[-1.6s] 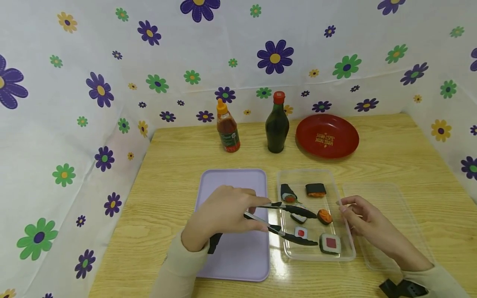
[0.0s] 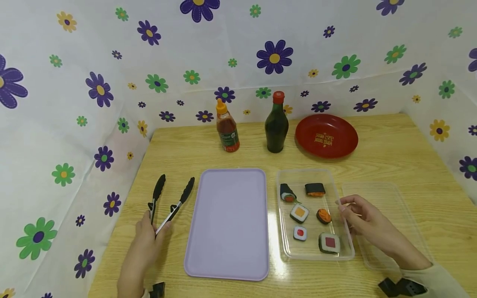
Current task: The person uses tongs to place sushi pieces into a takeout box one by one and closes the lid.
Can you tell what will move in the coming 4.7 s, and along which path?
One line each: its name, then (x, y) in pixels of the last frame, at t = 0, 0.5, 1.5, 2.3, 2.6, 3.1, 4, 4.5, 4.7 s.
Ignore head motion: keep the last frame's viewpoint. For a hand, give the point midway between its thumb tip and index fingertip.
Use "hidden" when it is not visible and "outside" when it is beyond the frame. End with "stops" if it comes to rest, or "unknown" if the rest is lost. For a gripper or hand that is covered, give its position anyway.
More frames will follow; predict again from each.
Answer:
black-tipped metal tongs: (164, 212) (168, 216) stops
clear plastic takeout box lid: (386, 223) (386, 223) (386, 223) (386, 223) (391, 223) (397, 189) (372, 188) (326, 201) (317, 206)
left hand: (162, 214) (169, 219) (321, 210) (375, 186) (366, 188) (368, 165) (378, 182) (344, 222) (332, 227)
right hand: (337, 202) (337, 203) (383, 197) (411, 201) (408, 203) (434, 187) (391, 184) (336, 207) (325, 211)

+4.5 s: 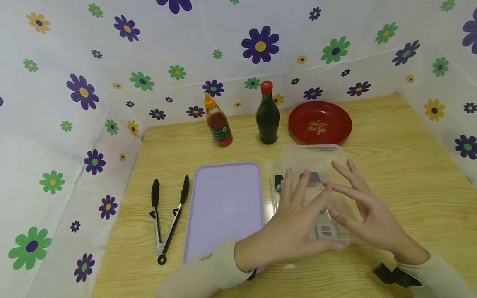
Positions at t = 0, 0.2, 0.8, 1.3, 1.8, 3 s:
clear plastic takeout box lid: (318, 192) (310, 197) (306, 202) (311, 202) (310, 202) hidden
left hand: (336, 213) (324, 218) (315, 221) (304, 176) (298, 176) unknown
right hand: (328, 197) (318, 202) (309, 208) (313, 170) (305, 173) unknown

